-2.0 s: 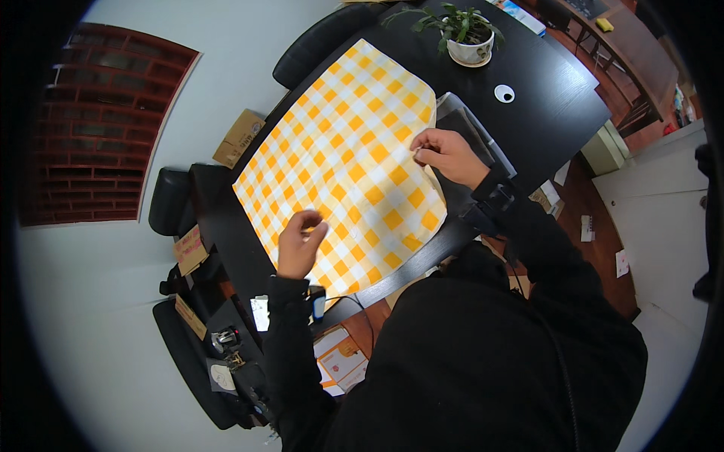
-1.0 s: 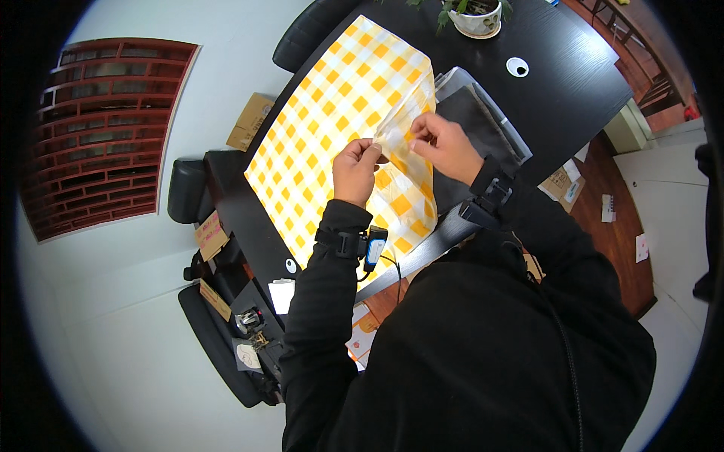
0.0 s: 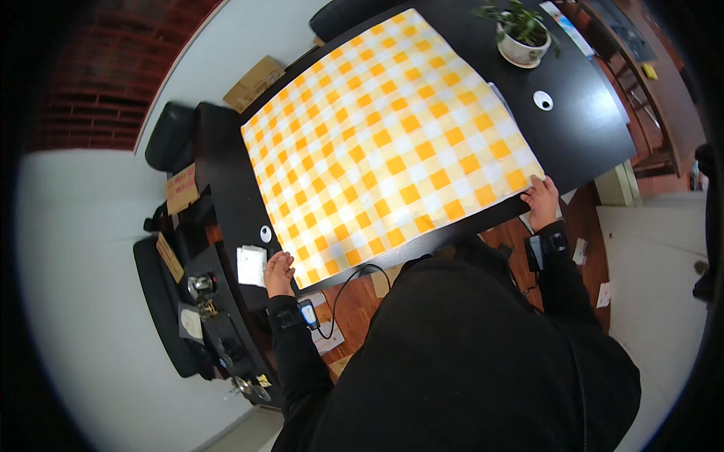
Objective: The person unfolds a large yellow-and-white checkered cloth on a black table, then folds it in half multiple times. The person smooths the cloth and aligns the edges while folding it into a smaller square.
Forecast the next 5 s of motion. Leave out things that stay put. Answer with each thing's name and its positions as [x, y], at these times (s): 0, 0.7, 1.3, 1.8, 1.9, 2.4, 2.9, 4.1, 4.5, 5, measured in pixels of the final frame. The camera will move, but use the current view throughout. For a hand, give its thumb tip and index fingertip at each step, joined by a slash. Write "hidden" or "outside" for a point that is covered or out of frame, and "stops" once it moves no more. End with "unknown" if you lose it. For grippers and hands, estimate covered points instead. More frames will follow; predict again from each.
yellow-and-white checkered cloth: [379, 145] [344, 167] [292, 202] [279, 201] [281, 205] [282, 220] [291, 233] [300, 209] [308, 206] [415, 134]
left hand: [282, 257]/[283, 253] [328, 279]/[315, 270] [339, 278]/[317, 266] [339, 283]/[319, 269] [339, 285]/[319, 271] [338, 288]/[323, 276] [321, 295]/[315, 293] [319, 294]/[321, 295] [332, 287]/[332, 288] [354, 286]/[354, 279]
right hand: [533, 176]/[532, 175] [544, 142]/[543, 138] [274, 193]/[264, 176] [280, 258]/[275, 246] [284, 262]/[279, 250] [301, 291]/[296, 287] [324, 268]/[316, 258] [412, 225]/[412, 219] [413, 219]/[412, 214] [532, 72]/[531, 68]

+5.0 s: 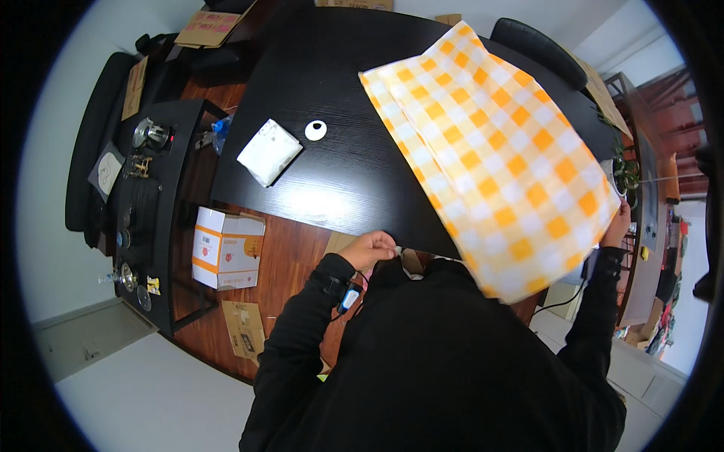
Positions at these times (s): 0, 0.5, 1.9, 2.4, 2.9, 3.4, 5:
yellow-and-white checkered cloth: [503, 164] [498, 155] [511, 159] [502, 160] [498, 160] [494, 161] [484, 173]
left hand: [389, 252]/[391, 245] [366, 147]/[365, 148] [382, 93]/[381, 97] [392, 99]/[390, 101] [368, 101]/[367, 106] [364, 119]/[359, 118] [347, 191]/[338, 191]
right hand: [613, 204]/[612, 201] [572, 251]/[565, 250] [559, 269]/[556, 265] [554, 269]/[552, 269] [541, 295]/[539, 292] [527, 288]/[526, 283] [568, 266]/[567, 265]

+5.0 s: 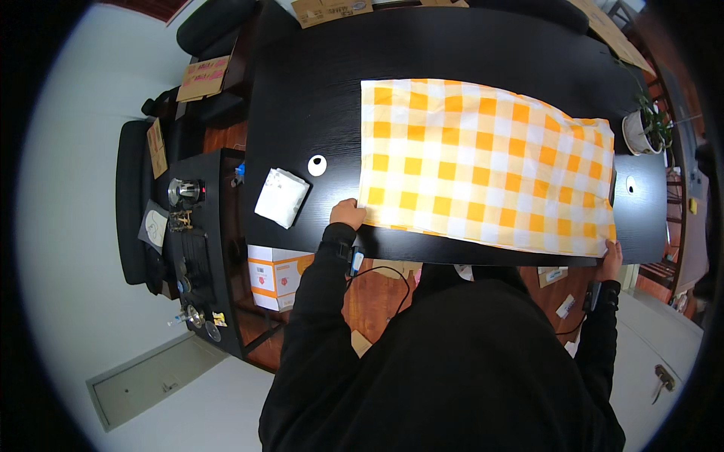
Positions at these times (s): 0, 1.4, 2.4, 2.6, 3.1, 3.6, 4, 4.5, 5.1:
yellow-and-white checkered cloth: [489, 164] [455, 157] [451, 161] [453, 164] [456, 164] [461, 156] [462, 153] [446, 159] [450, 149]
left hand: [362, 210]/[355, 211] [437, 279]/[440, 267] [409, 263]/[410, 258] [373, 227]/[357, 225] [357, 224]/[353, 222] [380, 252]/[374, 249] [382, 244]/[381, 245] [401, 273]/[399, 279] [441, 252]/[440, 256]
right hand: [607, 241]/[606, 239] [500, 234]/[494, 244] [489, 226]/[478, 222] [494, 226]/[482, 220] [514, 224]/[503, 220] [529, 215]/[521, 208] [530, 227]/[522, 221] [534, 199]/[527, 195] [566, 215]/[547, 214]

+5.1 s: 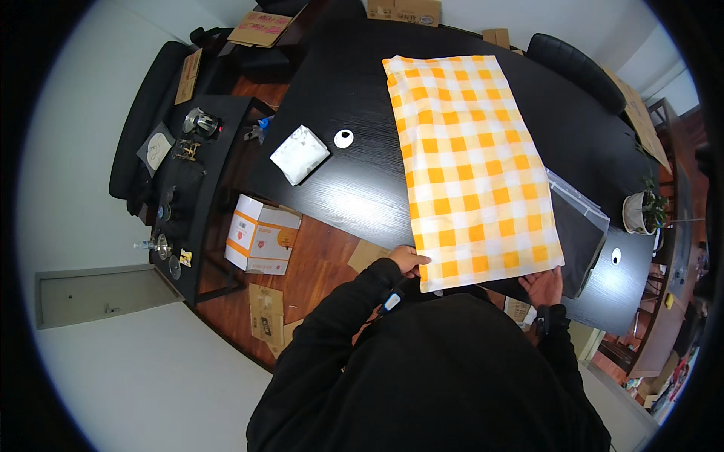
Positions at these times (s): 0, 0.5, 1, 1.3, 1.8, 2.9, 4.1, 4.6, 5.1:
yellow-and-white checkered cloth: [469, 169] [481, 179] [497, 195] [493, 180] [498, 179] [483, 192] [484, 187] [470, 182] [417, 165]
left hand: [429, 259]/[427, 263] [429, 249]/[429, 251] [378, 191]/[379, 193] [378, 174]/[377, 175] [392, 140]/[386, 140] [419, 235]/[416, 206] [459, 268]/[475, 233] [483, 270]/[485, 230] [465, 244]/[460, 236]
right hand: [553, 263]/[535, 257] [565, 256]/[558, 247] [590, 268]/[593, 252] [578, 266]/[570, 265] [584, 277]/[580, 275] [592, 253]/[589, 255] [595, 256]/[589, 253] [571, 176]/[567, 175] [397, 158]/[390, 140]

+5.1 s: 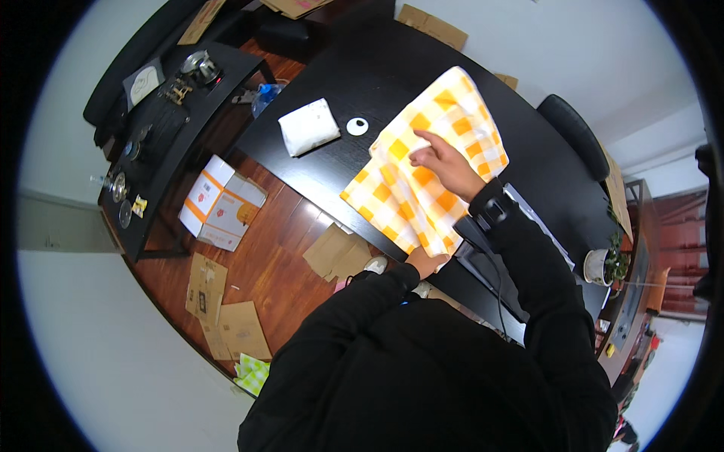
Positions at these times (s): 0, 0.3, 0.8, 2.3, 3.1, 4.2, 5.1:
yellow-and-white checkered cloth: [428, 172] [414, 177] [412, 178] [420, 181] [422, 179] [401, 183] [449, 260]
left hand: [447, 258]/[441, 250] [436, 255]/[434, 245] [410, 251]/[413, 243] [387, 234]/[389, 235] [350, 181]/[348, 188] [369, 145]/[370, 142] [470, 170]/[453, 163]
right hand: [422, 159]/[417, 140] [434, 231]/[436, 212] [479, 181]/[486, 171] [499, 184]/[501, 180] [356, 157]/[344, 142] [391, 146]/[393, 137] [492, 188]/[487, 176]

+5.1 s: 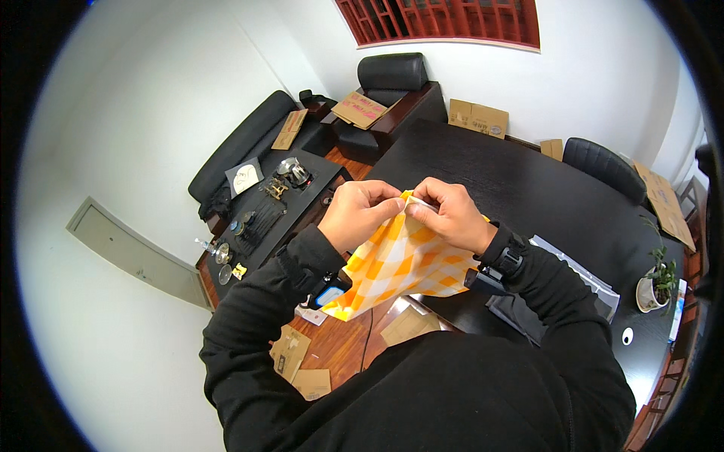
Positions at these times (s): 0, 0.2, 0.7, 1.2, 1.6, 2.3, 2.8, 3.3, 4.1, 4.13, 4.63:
yellow-and-white checkered cloth: [402, 258] [404, 264] [407, 284] [385, 271] [348, 255] [339, 274] [402, 200] [457, 238] [436, 239] stops
left hand: [398, 203]/[399, 204] [403, 209]/[402, 211] [408, 231]/[403, 227] [345, 206]/[343, 209] [280, 206]/[282, 210] [259, 216]/[261, 218] [304, 184]/[303, 182] [403, 282]/[404, 280] [422, 286]/[419, 283] [422, 287]/[419, 284] [431, 293]/[428, 290]
right hand: [410, 208]/[415, 205] [412, 213]/[418, 209] [412, 226]/[416, 221] [427, 248]/[422, 235] [448, 249]/[444, 237] [438, 257]/[433, 250] [502, 165]/[499, 158] [521, 264]/[519, 261] [409, 209]/[410, 209] [404, 209]/[406, 210] [414, 211]/[417, 205]

